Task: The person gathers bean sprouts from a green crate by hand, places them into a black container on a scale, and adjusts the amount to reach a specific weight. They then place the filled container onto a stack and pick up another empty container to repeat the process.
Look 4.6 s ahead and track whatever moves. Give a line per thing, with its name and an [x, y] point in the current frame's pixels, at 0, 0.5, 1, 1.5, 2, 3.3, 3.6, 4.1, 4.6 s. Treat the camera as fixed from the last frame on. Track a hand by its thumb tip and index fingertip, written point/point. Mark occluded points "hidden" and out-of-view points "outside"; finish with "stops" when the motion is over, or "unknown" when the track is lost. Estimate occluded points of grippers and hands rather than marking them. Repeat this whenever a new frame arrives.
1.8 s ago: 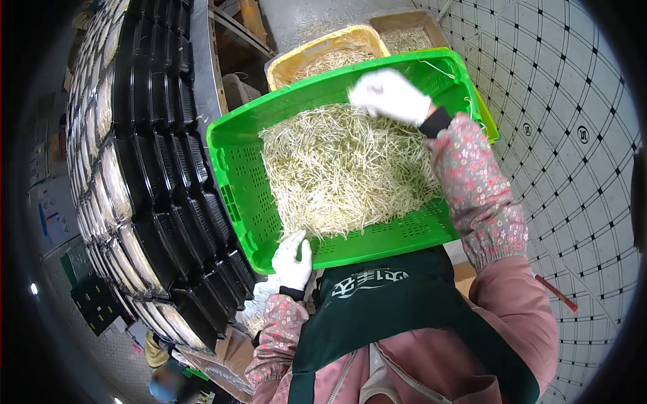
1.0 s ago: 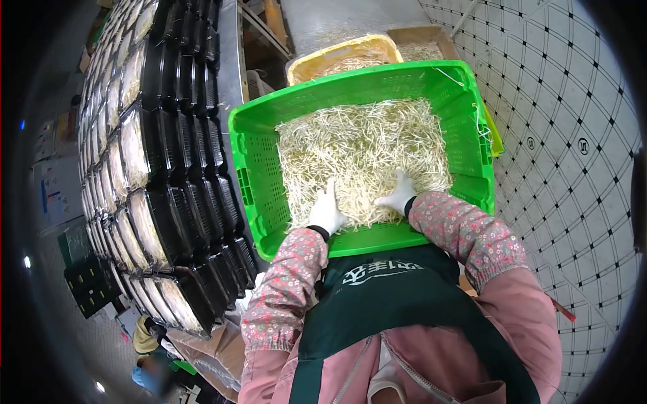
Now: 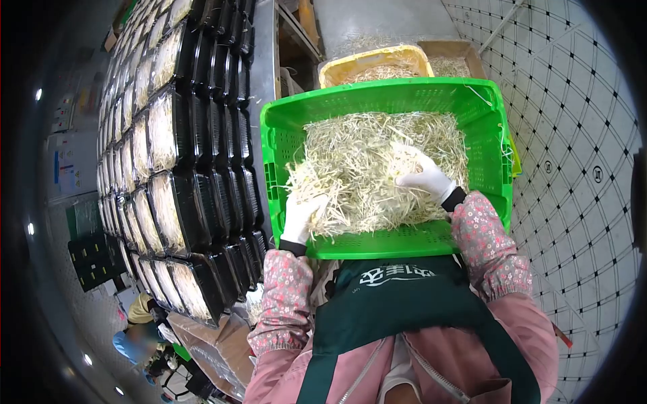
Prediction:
handful of bean sprouts: [359, 187] [362, 202] [359, 189] [349, 182] [353, 207] [353, 189] [368, 178] [271, 332] [258, 357]
left hand: [324, 198]/[318, 179] [332, 207]/[329, 191] [348, 195]/[344, 189] [323, 167]/[301, 150] [346, 237]/[341, 196] [300, 283]/[296, 274] [292, 322]/[281, 320] [278, 352]/[280, 350] [277, 355]/[270, 350]
right hand: [398, 183]/[392, 150] [395, 193]/[390, 181] [363, 196]/[369, 180] [374, 124]/[386, 110] [373, 230]/[362, 193] [360, 204]/[351, 165] [375, 191]/[362, 171] [277, 344]/[253, 319] [256, 353]/[235, 349]

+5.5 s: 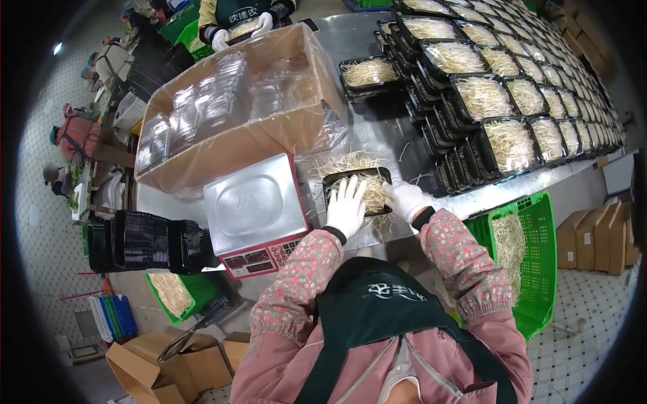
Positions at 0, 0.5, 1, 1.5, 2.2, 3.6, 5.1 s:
black plastic tray: [358, 192] [357, 193] [358, 194] [272, 177] [331, 153] [338, 156] [338, 156]
black plastic tray: hidden hidden hidden hidden hidden [188, 247] [430, 189]
handful of bean sprouts: [362, 191] [358, 192] [353, 193] [274, 177] [334, 154] [338, 157] [338, 157]
left hand: [363, 204]/[364, 180] [342, 216]/[349, 198] [330, 212]/[327, 200] [251, 217]/[245, 204] [306, 177]/[306, 164] [193, 255]/[190, 255] [481, 250]/[491, 221]
right hand: [389, 200]/[386, 188] [373, 190]/[372, 172] [358, 209]/[350, 183] [350, 150]/[353, 136] [361, 183]/[355, 171] [420, 207]/[416, 202] [495, 286]/[510, 280]

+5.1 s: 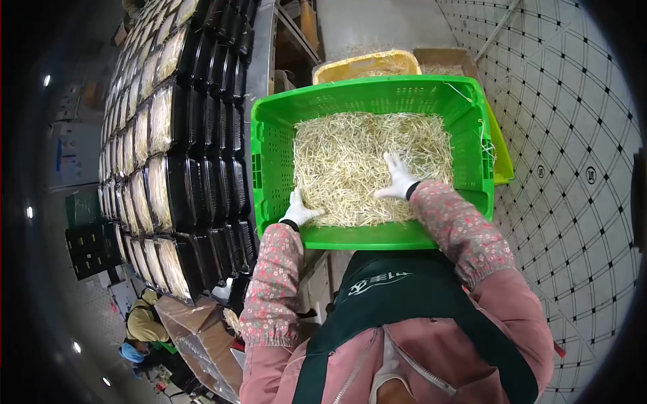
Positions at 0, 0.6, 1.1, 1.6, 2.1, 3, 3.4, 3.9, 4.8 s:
handful of bean sprouts: hidden [343, 191] [338, 196] [333, 202] [328, 207] [334, 197] [319, 197] [335, 189] [330, 185]
left hand: [325, 213]/[298, 183] [343, 201]/[334, 189] [316, 149]/[303, 134] [302, 159]/[298, 143] [319, 228]/[315, 196] [321, 211]/[310, 196] [327, 214]/[317, 199] [323, 203]/[327, 170] [303, 213]/[299, 198]
right hand: [379, 198]/[388, 155] [350, 197]/[349, 180] [342, 134]/[354, 123] [326, 138]/[326, 131] [343, 225]/[331, 191] [341, 204]/[355, 171] [330, 220]/[316, 176] [346, 209]/[344, 170] [330, 203]/[340, 159]

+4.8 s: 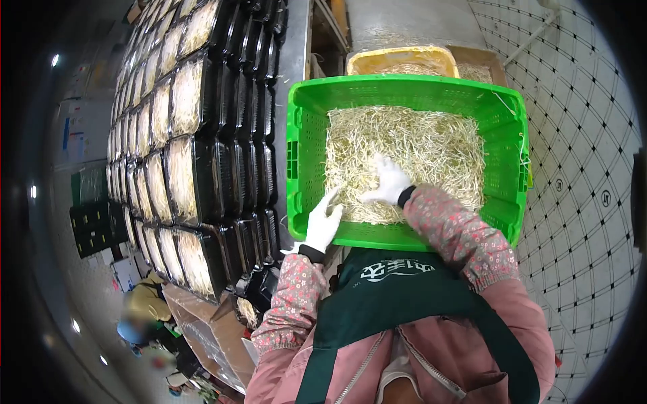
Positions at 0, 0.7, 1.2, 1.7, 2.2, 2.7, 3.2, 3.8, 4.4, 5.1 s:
black plastic tray: [261, 286] [261, 286] [261, 286] [268, 285] [265, 294] [247, 308] [244, 303] [242, 313] [241, 306] [241, 306]
black plastic tray: hidden hidden hidden hidden hidden hidden hidden hidden [290, 398] [260, 296]
handful of bean sprouts: [368, 180] [383, 166] [290, 261] [274, 276] [269, 289] [253, 299] [246, 306] stops
left hand: [340, 209]/[336, 192] [280, 302]/[274, 294] [264, 323]/[261, 319] [259, 309]/[259, 302] [262, 321]/[252, 313] [250, 338]/[243, 335] [249, 330]/[240, 334] [262, 389]/[256, 395] [292, 402]/[299, 403] [279, 316]/[274, 311]
right hand: [368, 199]/[381, 154] [379, 180]/[370, 166] [262, 317]/[245, 297] [255, 304]/[241, 296] [255, 326]/[250, 320] [240, 329]/[239, 323] [235, 333]/[224, 330] [226, 333]/[218, 328] [250, 320]/[248, 314] [291, 285]/[286, 277]

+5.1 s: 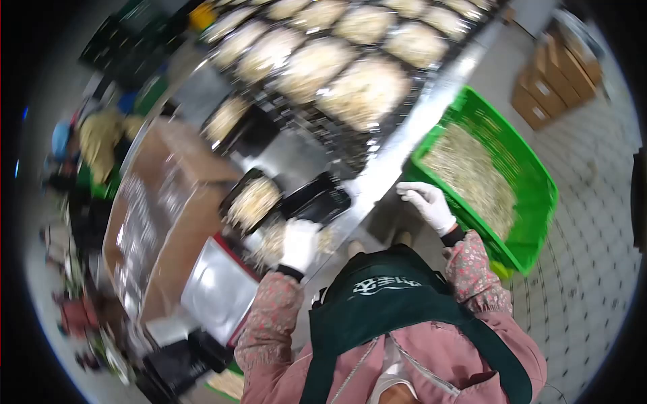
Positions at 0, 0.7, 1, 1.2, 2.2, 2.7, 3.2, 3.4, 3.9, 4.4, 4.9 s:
black plastic tray: [315, 202] [345, 187] [345, 187] [345, 187] [345, 187] [345, 187] [345, 187] [345, 187] hidden hidden hidden
left hand: [321, 239]/[322, 229] [462, 192]/[465, 167] [460, 186]/[464, 164] [462, 169]/[466, 157] [464, 228]/[480, 216] [467, 231]/[483, 215] [477, 223]/[481, 219] [494, 195]/[496, 192] [458, 132]/[461, 120] [445, 190]/[453, 156] [447, 179]/[453, 169]
right hand: [413, 198]/[406, 189] [483, 202]/[493, 193] [466, 186]/[475, 179] [472, 170]/[474, 161] [482, 231]/[482, 214] [484, 232]/[484, 214] [491, 230]/[488, 220] [505, 203]/[503, 192] [475, 140]/[474, 132] [465, 194]/[470, 161] [483, 170]/[478, 158]

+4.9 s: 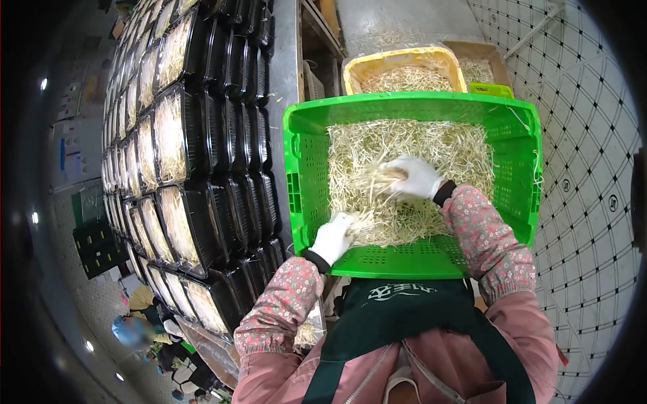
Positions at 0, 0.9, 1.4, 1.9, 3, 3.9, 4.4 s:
handful of bean sprouts: hidden hidden hidden hidden hidden [451, 164] [438, 167]
left hand: [353, 237]/[354, 218] [363, 253]/[351, 208] [357, 243]/[353, 201] [406, 220]/[430, 193] [432, 216]/[443, 184] [429, 184]/[427, 156] [428, 185]/[421, 178]
right hand: [391, 191]/[380, 171] [386, 242]/[373, 207] [429, 224]/[428, 193] [452, 187]/[445, 153] [452, 227]/[457, 186] [467, 138]/[486, 127] [432, 190]/[446, 153]

